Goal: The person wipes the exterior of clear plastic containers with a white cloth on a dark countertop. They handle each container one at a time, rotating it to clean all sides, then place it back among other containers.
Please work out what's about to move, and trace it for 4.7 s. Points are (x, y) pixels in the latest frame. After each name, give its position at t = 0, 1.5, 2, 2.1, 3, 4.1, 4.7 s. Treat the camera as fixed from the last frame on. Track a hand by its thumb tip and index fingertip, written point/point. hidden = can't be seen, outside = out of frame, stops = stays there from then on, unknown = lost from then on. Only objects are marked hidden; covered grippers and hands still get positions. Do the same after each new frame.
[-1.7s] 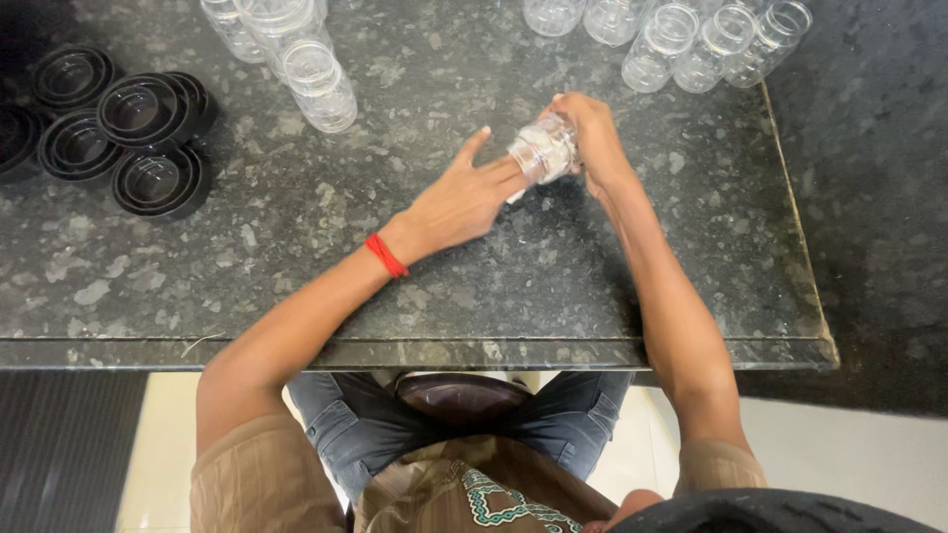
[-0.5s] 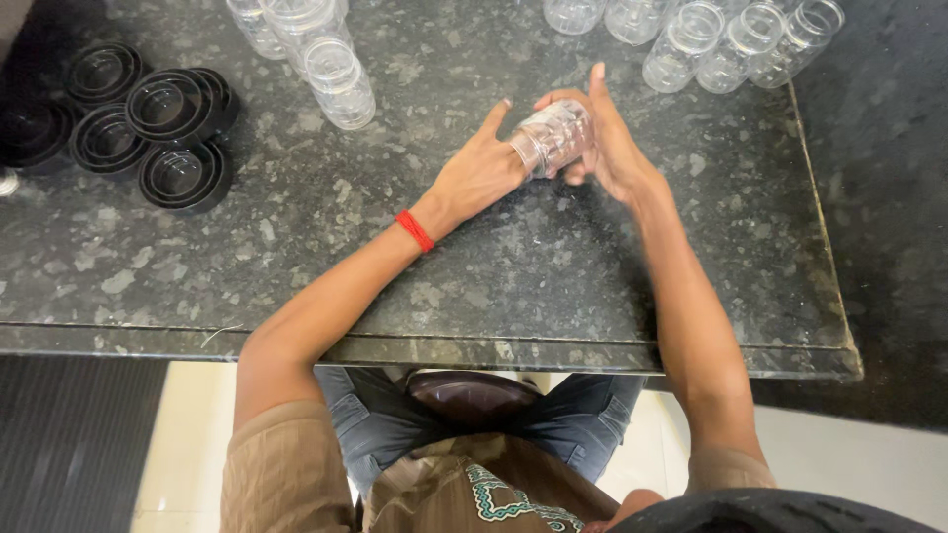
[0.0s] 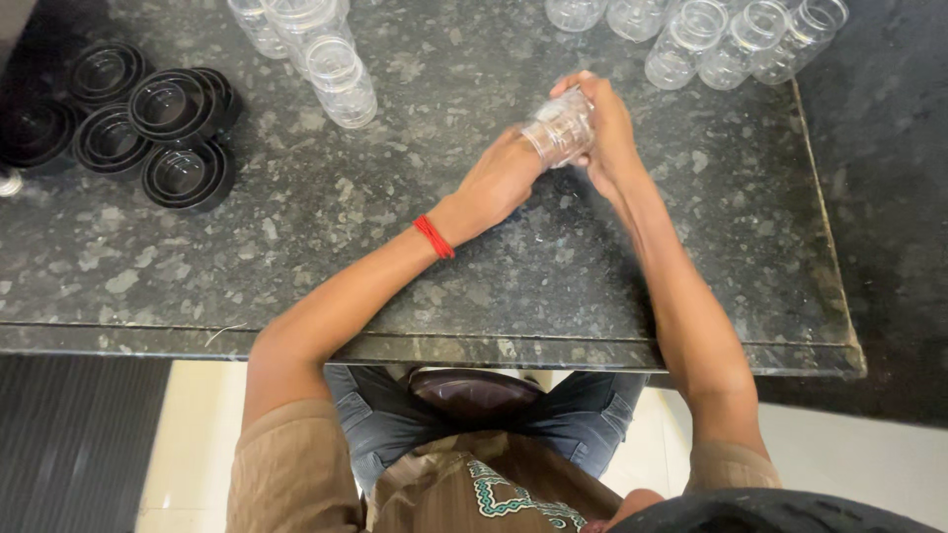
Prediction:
small clear plastic jar: (558, 130) (543, 126) (539, 139) (547, 138) (544, 133) (570, 125) (570, 119)
white cloth: (554, 118) (542, 124) (537, 152) (545, 141) (547, 128) (550, 159) (549, 157)
left hand: (526, 173)/(569, 139) (550, 176)/(567, 152) (539, 187)/(570, 157) (523, 184)/(566, 154) (526, 179)/(555, 150) (552, 171)/(565, 136) (555, 175)/(561, 128)
right hand: (590, 77)/(560, 95) (579, 77)/(551, 80) (559, 87)/(544, 103) (572, 85)/(550, 109) (566, 83)/(545, 101) (610, 67)/(575, 95) (633, 70)/(580, 87)

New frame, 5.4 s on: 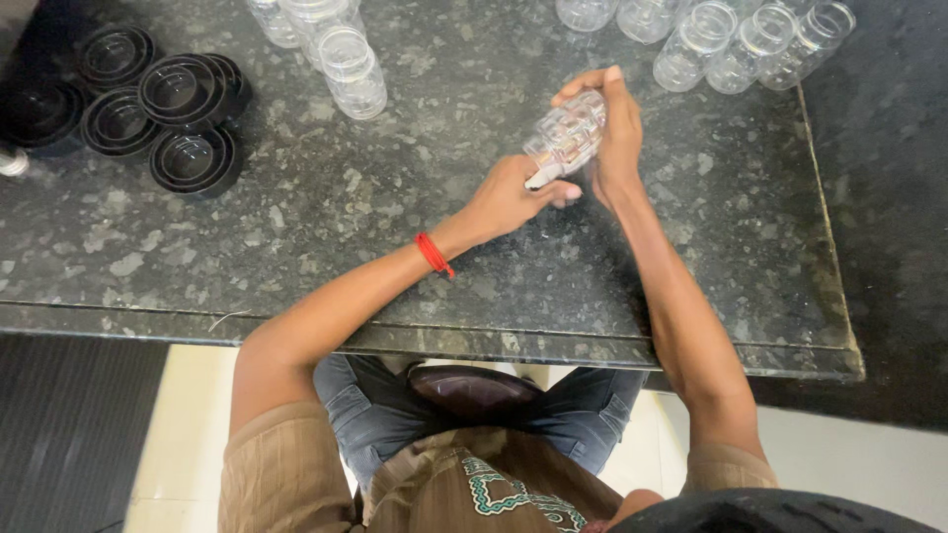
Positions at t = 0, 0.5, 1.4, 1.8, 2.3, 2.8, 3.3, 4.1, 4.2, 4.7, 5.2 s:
small clear plastic jar: (566, 133) (551, 143) (550, 140) (547, 142) (547, 139) (565, 128) (572, 123) (594, 122) (596, 126) (608, 119) (596, 116)
white cloth: (554, 164) (546, 168) (550, 150) (543, 158) (548, 148) (564, 145) (567, 133) (596, 127) (599, 132) (584, 146) (557, 126)
left hand: (563, 193)/(561, 183) (566, 198)/(576, 164) (522, 171)/(533, 163) (529, 183)/(556, 160) (521, 173)/(532, 169) (571, 169)/(582, 142) (583, 165)/(590, 137) (558, 154)/(586, 141) (557, 167)/(591, 145) (593, 166)/(600, 147) (551, 141)/(566, 112)
right hand: (623, 69)/(578, 85) (607, 71)/(555, 111) (593, 71)/(548, 111) (595, 81)/(552, 109) (578, 83)/(539, 100) (602, 76)/(571, 92) (611, 74)/(582, 73) (625, 82)/(599, 102) (627, 79)/(602, 97) (644, 69)/(610, 87) (644, 72)/(609, 84)

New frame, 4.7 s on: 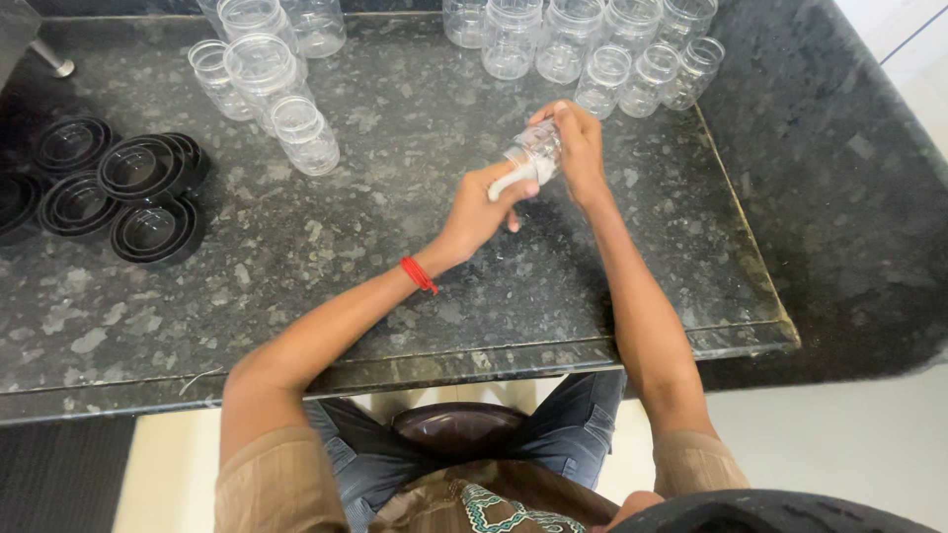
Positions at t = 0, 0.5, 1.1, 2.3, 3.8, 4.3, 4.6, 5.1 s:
small clear plastic jar: (538, 150) (530, 148) (517, 143) (539, 132) (563, 73) (551, 78) stops
white cloth: (521, 175) (494, 160) (506, 115) (479, 194) (549, 114) (478, 128) (389, 187) (386, 202)
left hand: (531, 190)/(535, 174) (490, 173)/(499, 147) (501, 150)/(504, 105) (496, 177)/(491, 132) (552, 95)/(569, 49) (459, 122)/(485, 92) (383, 156)/(386, 138) (362, 193)/(374, 168)
right hand: (560, 105)/(536, 122) (562, 107)/(536, 121) (541, 107)/(536, 119) (572, 116)/(538, 117) (625, 110)/(631, 119) (610, 99)/(614, 115) (510, 95)/(516, 105) (350, 56)/(335, 38)

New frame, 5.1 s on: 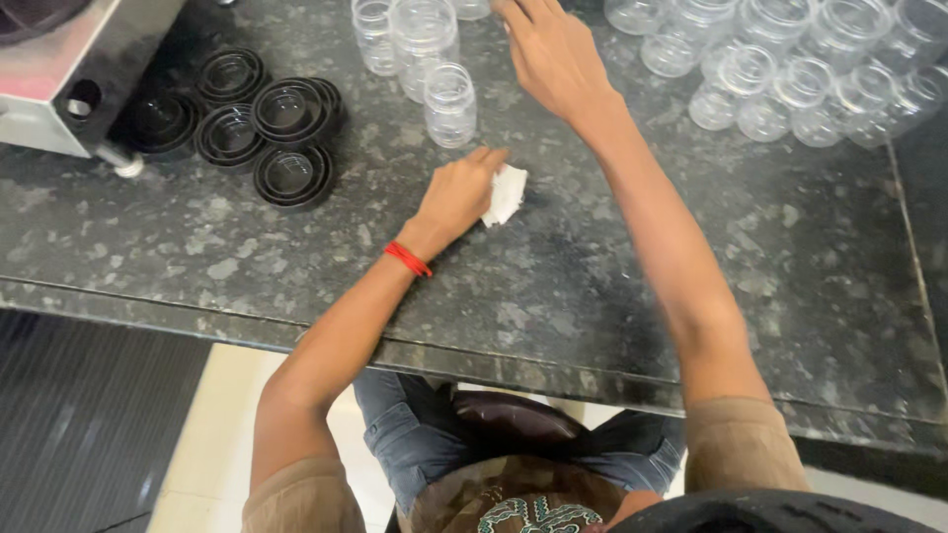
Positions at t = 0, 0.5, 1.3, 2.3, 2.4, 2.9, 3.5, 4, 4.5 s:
white cloth: (505, 194) (506, 190) (504, 193) (508, 134) (532, 109) (565, 120) (610, 179) (614, 143) (617, 139)
large clear plastic jar: (471, 7) (500, 18) (553, 37) (596, 151) (606, 140) (602, 136) (605, 139) (627, 155) (675, 111)
left hand: (483, 179)/(502, 156) (484, 180)/(501, 151) (481, 183)/(500, 158) (502, 107)/(503, 99) (527, 103)/(535, 75) (600, 120)/(612, 62) (622, 158)/(628, 98) (620, 141)/(637, 100) (607, 130)/(627, 71)

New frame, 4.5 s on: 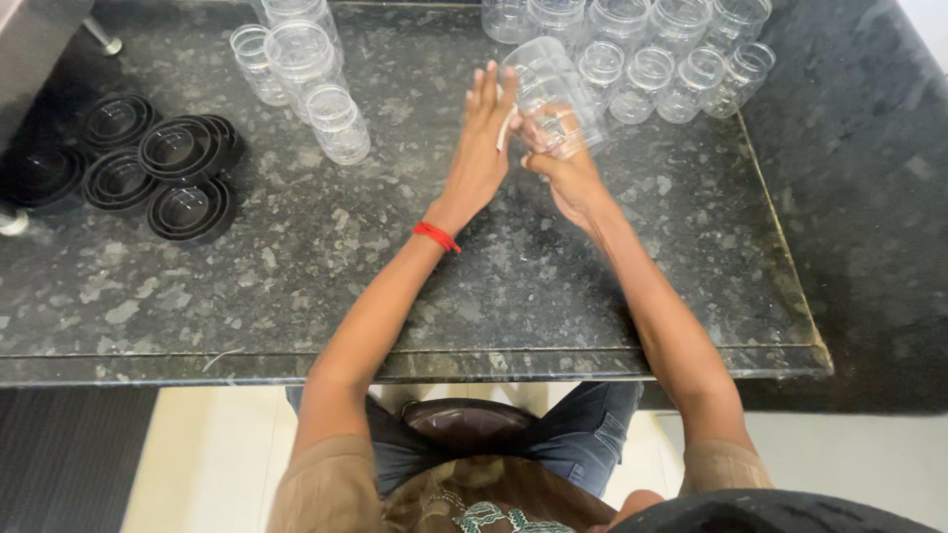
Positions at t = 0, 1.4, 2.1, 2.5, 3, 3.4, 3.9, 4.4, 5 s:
white cloth: (505, 129) (509, 114) (537, 144) (493, 99) (536, 133) (540, 141) (542, 123) (503, 103) (516, 108)
large clear plastic jar: (551, 98) (528, 128) (513, 125) (517, 134) (524, 120) (524, 125) (527, 119) (520, 131) (541, 127)
left hand: (496, 123)/(499, 68) (498, 128)/(519, 89) (531, 149)/(539, 95) (490, 109)/(489, 72) (539, 158)/(557, 117) (537, 148)/(552, 106) (520, 140)/(539, 97) (504, 115)/(510, 87) (520, 130)/(533, 86)
right hand: (525, 161)/(535, 101) (512, 182)/(505, 138) (510, 181)/(503, 147) (504, 157)/(507, 114) (521, 167)/(516, 131) (520, 176)/(512, 137) (519, 175)/(513, 135) (515, 184)/(505, 149) (595, 111)/(559, 99)

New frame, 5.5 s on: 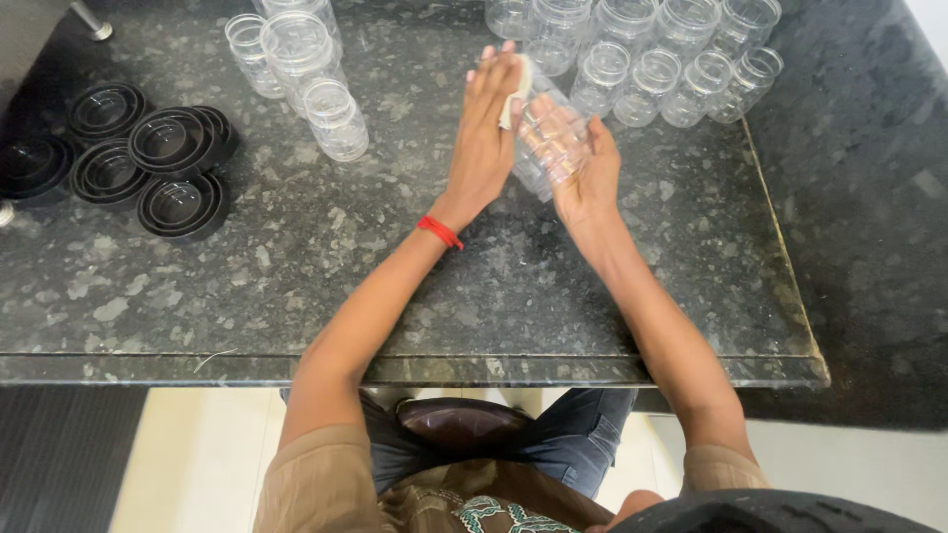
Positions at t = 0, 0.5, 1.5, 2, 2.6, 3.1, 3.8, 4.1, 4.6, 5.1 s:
white cloth: (515, 92) (512, 104) (529, 146) (529, 134) (540, 135) (529, 158) (481, 120) (526, 162) (499, 133) (481, 111)
large clear plastic jar: (544, 133) (539, 136) (537, 126) (543, 137) (544, 101) (518, 122) (508, 136) (505, 133) (507, 137) (505, 141)
left hand: (527, 116)/(529, 70) (520, 119)/(527, 72) (531, 144)/(540, 98) (534, 145)/(542, 98) (524, 135)/(543, 87) (520, 153)/(534, 109) (480, 139)/(495, 90) (506, 165)/(530, 128) (487, 147)/(505, 102) (486, 124)/(493, 90)
right hand: (599, 120)/(564, 106) (594, 116)/(555, 117) (600, 109)/(559, 109) (597, 110)/(560, 116) (528, 154)/(527, 116) (514, 172)/(512, 122) (500, 199)/(495, 135) (502, 192)/(496, 147) (500, 192)/(494, 139) (496, 198)/(491, 143)

